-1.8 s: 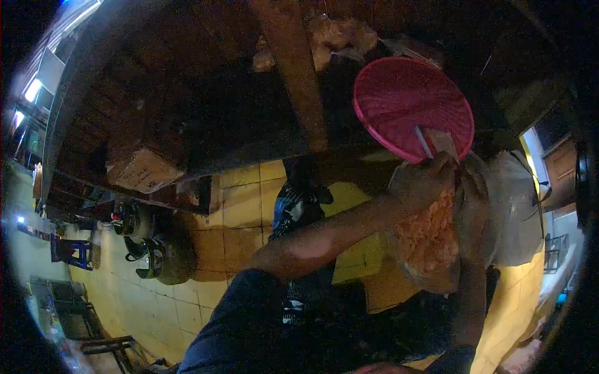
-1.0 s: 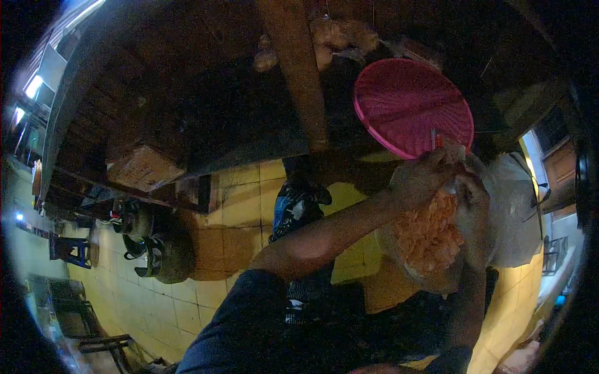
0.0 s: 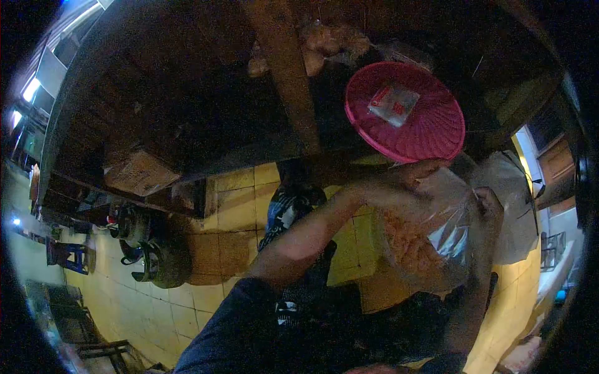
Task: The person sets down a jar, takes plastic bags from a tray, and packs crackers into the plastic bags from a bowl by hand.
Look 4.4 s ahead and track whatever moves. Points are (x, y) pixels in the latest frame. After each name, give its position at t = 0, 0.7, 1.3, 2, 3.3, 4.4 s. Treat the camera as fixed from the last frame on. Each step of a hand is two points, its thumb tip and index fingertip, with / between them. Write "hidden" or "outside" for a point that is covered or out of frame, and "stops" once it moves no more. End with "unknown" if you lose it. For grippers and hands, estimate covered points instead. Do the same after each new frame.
clear plastic bag: (443, 213) (431, 190) (415, 193) (387, 174) (391, 181) (410, 205)
handful of crackers: hidden hidden hidden hidden (469, 207) (442, 218)
left hand: (436, 198)/(450, 171) (397, 146)/(394, 137) (451, 227)/(449, 217) (427, 195)/(436, 184) (430, 209)/(434, 199) (445, 207)/(440, 203)
right hand: (470, 197)/(471, 198) (482, 227)/(485, 214) (451, 213)/(453, 208) (448, 213)/(442, 208) (467, 207)/(467, 194) (436, 230)/(440, 207)

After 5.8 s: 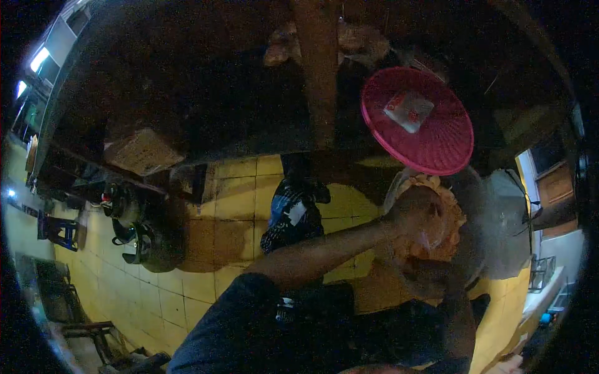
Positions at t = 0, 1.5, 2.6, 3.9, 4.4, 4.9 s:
clear plastic bag: (431, 227) (435, 256) (441, 249) (437, 267) (438, 259) (430, 261)
handful of crackers: hidden (449, 241) hidden (430, 273) (428, 262) (435, 215)
left hand: (434, 213)/(435, 214) (448, 246)/(454, 237) (453, 241)/(467, 199) (449, 271)/(454, 253) (454, 244)/(460, 233) (446, 230)/(448, 251)
right hand: (411, 263)/(409, 251) (441, 247)/(444, 232) (450, 239)/(459, 219) (487, 223)/(462, 218) (471, 221)/(453, 222) (446, 242)/(458, 223)

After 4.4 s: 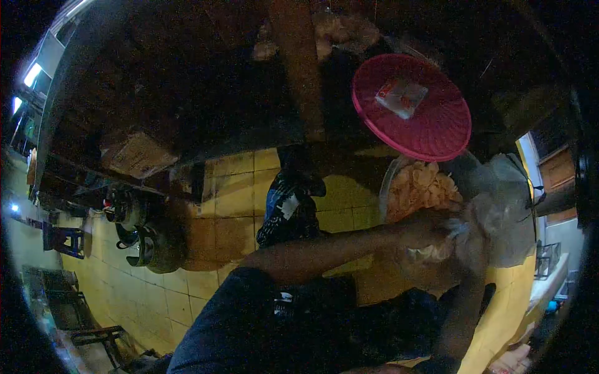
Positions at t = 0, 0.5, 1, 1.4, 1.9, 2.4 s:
clear plastic bag: (438, 250) (430, 251) (431, 151) (443, 146) (412, 146) (438, 150)
handful of crackers: (428, 252) (433, 204) (431, 149) (443, 144) (412, 144) (438, 148)
left hand: (454, 234)/(461, 221) (445, 219)/(449, 241) (432, 178)/(446, 188) (446, 175)/(450, 186) (435, 159)/(436, 174) (453, 171)/(460, 183)
right hand: (472, 209)/(452, 210) (446, 231)/(458, 211) (489, 202)/(479, 202) (483, 215)/(478, 215) (437, 236)/(432, 223) (498, 217)/(493, 205)

